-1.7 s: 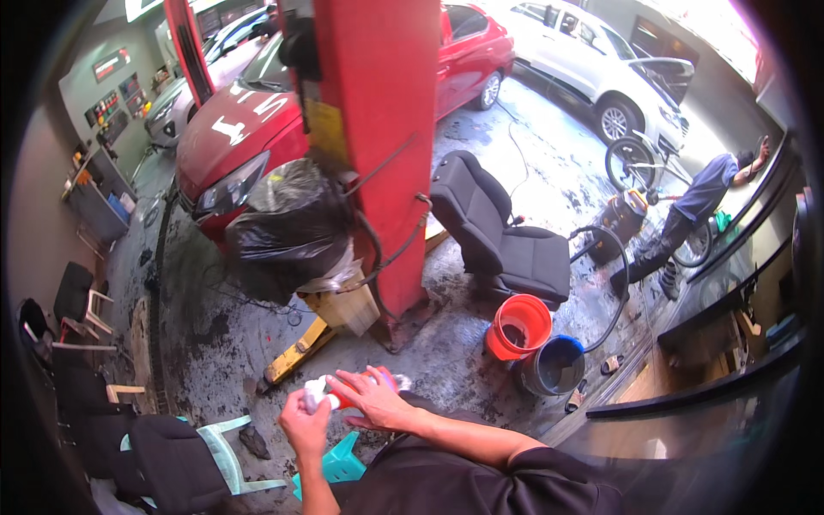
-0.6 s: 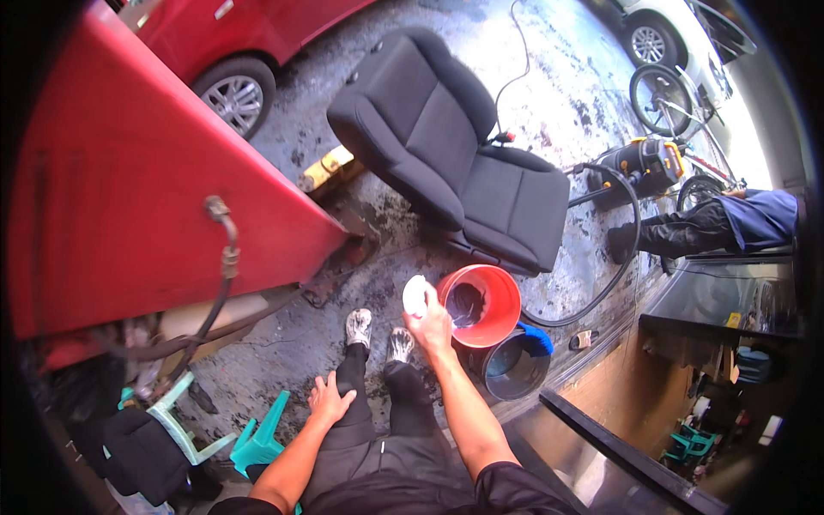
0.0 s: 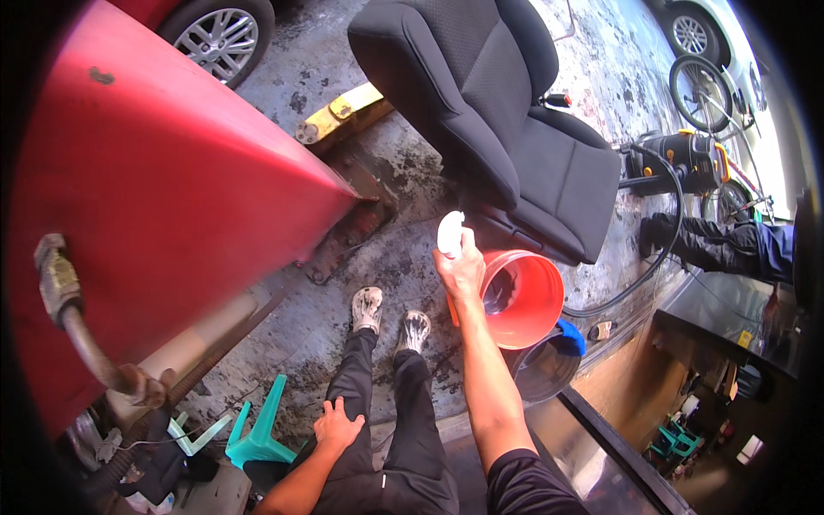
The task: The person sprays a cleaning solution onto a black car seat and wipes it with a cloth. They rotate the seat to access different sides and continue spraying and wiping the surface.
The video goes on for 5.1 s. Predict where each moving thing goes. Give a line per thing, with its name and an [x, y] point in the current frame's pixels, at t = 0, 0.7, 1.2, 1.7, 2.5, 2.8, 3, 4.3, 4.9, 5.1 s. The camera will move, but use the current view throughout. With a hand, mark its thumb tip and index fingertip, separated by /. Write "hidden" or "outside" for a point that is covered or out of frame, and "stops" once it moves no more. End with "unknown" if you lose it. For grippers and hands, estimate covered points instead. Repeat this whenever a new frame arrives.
orange spray bottle with white trigger: [456, 273] [421, 212] [477, 233] [532, 140] hidden hidden hidden [533, 200] [576, 162] [557, 90]
left hand: [362, 419]/[337, 399] [358, 390]/[338, 369] [371, 225]/[360, 218] [351, 27]/[364, 41] outside/[525, 5] outside/[556, 4] outside/[564, 1] [361, 122]/[367, 124] [364, 290]/[357, 286] [344, 318]/[337, 313]
right hand: [440, 248]/[455, 235] [394, 181]/[416, 159] [449, 222]/[468, 185] [512, 114]/[531, 95] [574, 150]/[591, 140] [587, 150]/[605, 141] [590, 150]/[608, 140] [509, 214]/[497, 172] [536, 117]/[533, 95] [525, 24]/[524, 21]

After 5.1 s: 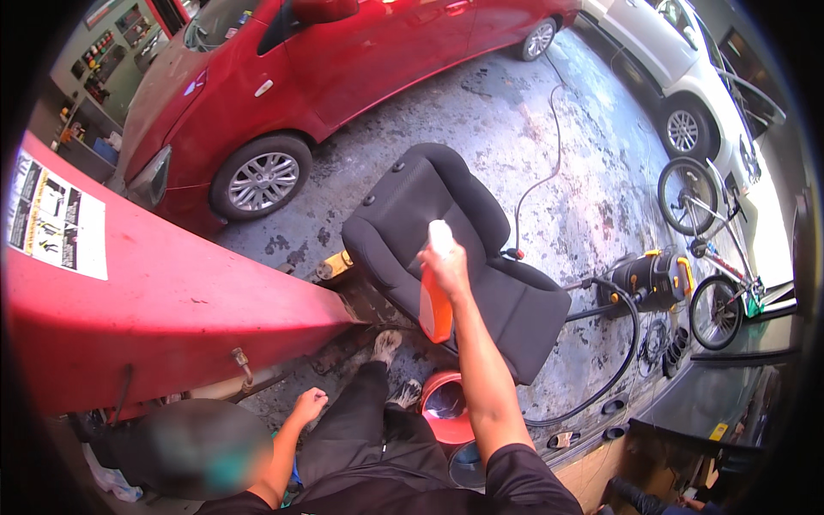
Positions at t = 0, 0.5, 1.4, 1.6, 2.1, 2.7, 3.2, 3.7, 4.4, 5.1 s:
orange spray bottle with white trigger: [436, 294] [426, 344] [428, 395] [430, 408] [470, 509] [550, 510] [543, 460] [501, 447] [534, 436] [533, 372]
left hand: [326, 398]/[322, 394] [311, 388]/[309, 384] [354, 404]/[358, 380] [401, 437]/[420, 396] [472, 513]/[492, 491] [567, 506]/[579, 493] [556, 449]/[553, 443] [517, 442]/[505, 437] [547, 406]/[538, 406] [536, 360]/[527, 366]
right hand: [421, 254]/[426, 248] [431, 300]/[431, 294] [440, 361]/[453, 355] [420, 395]/[455, 386] outside outside outside [597, 507]/[596, 504] [665, 393]/[664, 386] [653, 360]/[650, 354]

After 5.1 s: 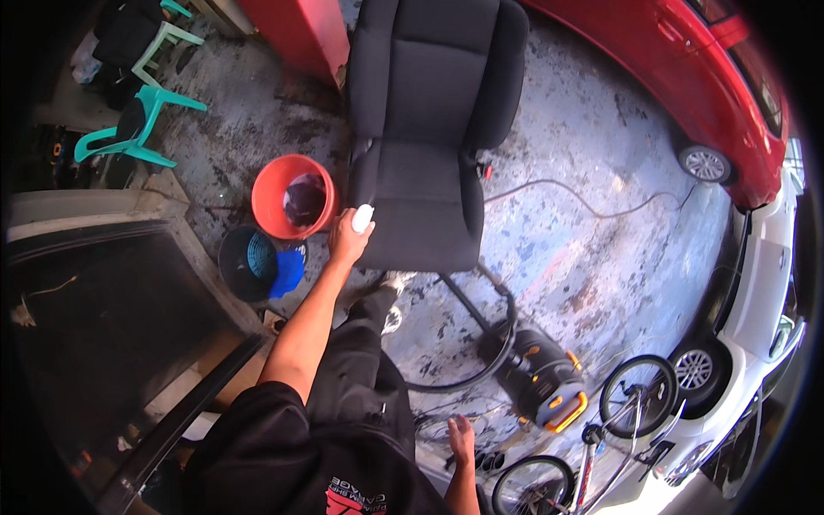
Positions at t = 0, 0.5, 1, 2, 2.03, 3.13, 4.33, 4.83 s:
orange spray bottle with white trigger: [357, 228] [385, 103] [381, 193] [441, 197] [440, 198] [470, 194] [471, 203] [438, 233]
left hand: [373, 223]/[361, 216] [406, 81]/[389, 78] [404, 142]/[390, 137] [457, 144]/[442, 144] [457, 147]/[443, 146] [486, 156]/[472, 149] [491, 164]/[478, 160] [452, 195]/[439, 192]
right hand: [449, 420]/[456, 414] [484, 357]/[493, 349] [499, 380]/[505, 376] [524, 344]/[525, 341] [521, 345]/[522, 342] [515, 333]/[514, 330] [513, 330]/[510, 327] [505, 328]/[505, 323]

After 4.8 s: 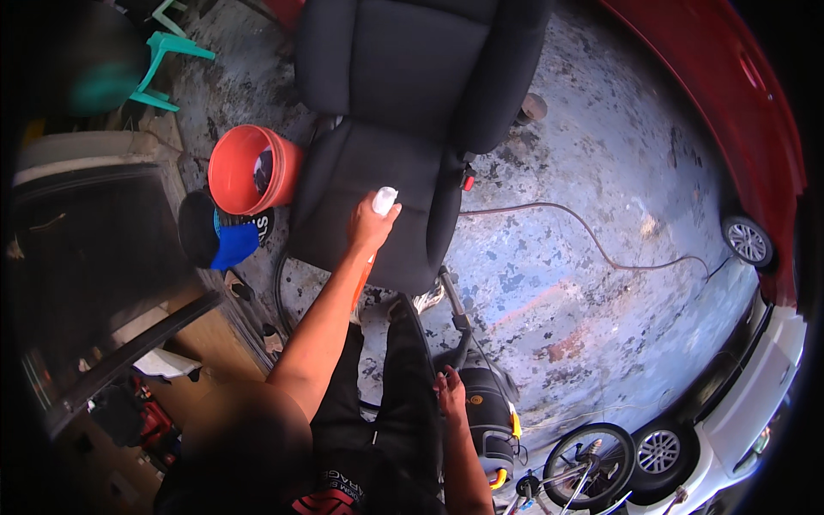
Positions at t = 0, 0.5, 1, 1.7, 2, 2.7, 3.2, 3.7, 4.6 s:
orange spray bottle with white trigger: [368, 251] [312, 280] [268, 327] [320, 337] [361, 373] [367, 385] [385, 369] [409, 334] [432, 306]
left hand: [398, 206]/[385, 198] [346, 248]/[335, 241] [307, 312]/[304, 301] [365, 317]/[350, 307] [385, 349]/[368, 332] [377, 408]/[374, 356] [395, 385]/[387, 338] [421, 348]/[413, 303] [456, 316]/[451, 282]
right hand: [437, 373]/[445, 365] [392, 360]/[404, 350] [341, 378]/[354, 370] [352, 373]/[376, 347] [352, 362]/[374, 325] [367, 346]/[379, 340] [396, 326]/[407, 323] [419, 288]/[428, 287] [435, 257]/[444, 258]

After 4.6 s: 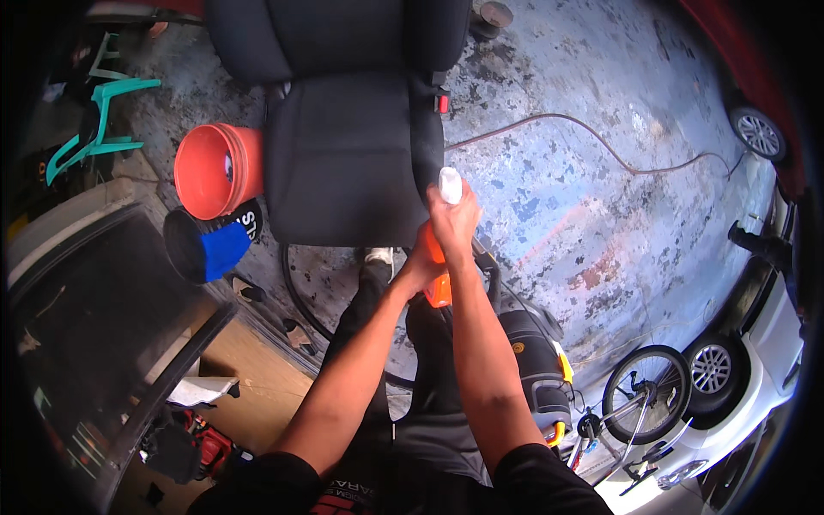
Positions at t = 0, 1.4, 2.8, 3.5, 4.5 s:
orange spray bottle with white trigger: [439, 247] [448, 107] [497, 170] [561, 19] outside
left hand: [469, 253]/[454, 214] [474, 143]/[459, 81] [442, 269]/[433, 254] [460, 236]/[451, 216] [566, 86]/[539, 62]
right hand: [428, 190]/[440, 189] [434, 26]/[444, 32] [475, 171]/[474, 157] outside outside

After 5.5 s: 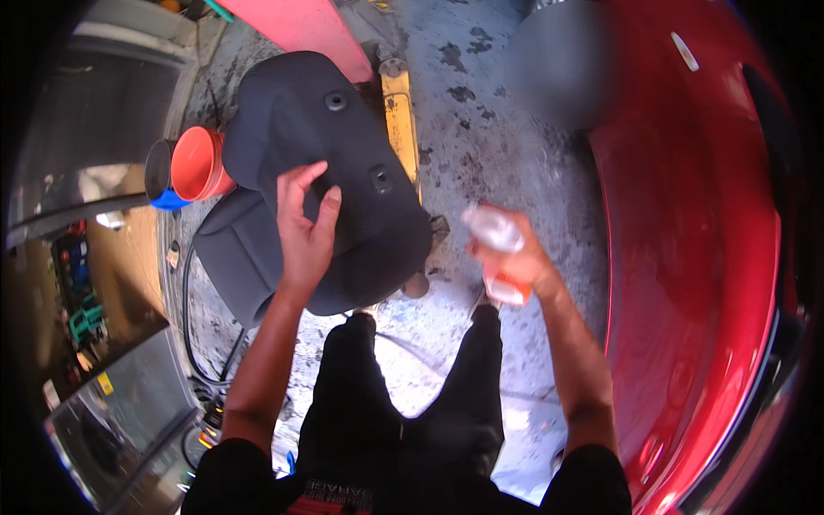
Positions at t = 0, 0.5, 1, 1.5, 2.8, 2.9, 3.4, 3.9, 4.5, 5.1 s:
orange spray bottle with white trigger: [503, 260] [485, 277] [489, 274] [495, 172] [361, 246] [313, 250] [277, 274] [335, 276] [226, 227] [321, 263]
black car seat: [315, 193] [315, 193] [315, 193] [333, 208] [283, 242] [246, 255] [176, 244] [177, 259] [169, 267] [177, 265]
left hand: [333, 192]/[324, 168] [296, 239]/[281, 229] [309, 361]/[302, 356] [245, 194]/[238, 189] [221, 207]/[226, 209] [205, 231]/[217, 227] [164, 291]/[154, 289] [154, 308]/[161, 304] stops
right hand: [468, 245]/[471, 222] [473, 292]/[467, 269] [470, 233]/[473, 223] [474, 170]/[485, 175] [371, 202]/[391, 185] [317, 218]/[322, 196] [265, 318]/[248, 294] [318, 314]/[303, 297] [189, 238]/[194, 220] [300, 284]/[299, 268]

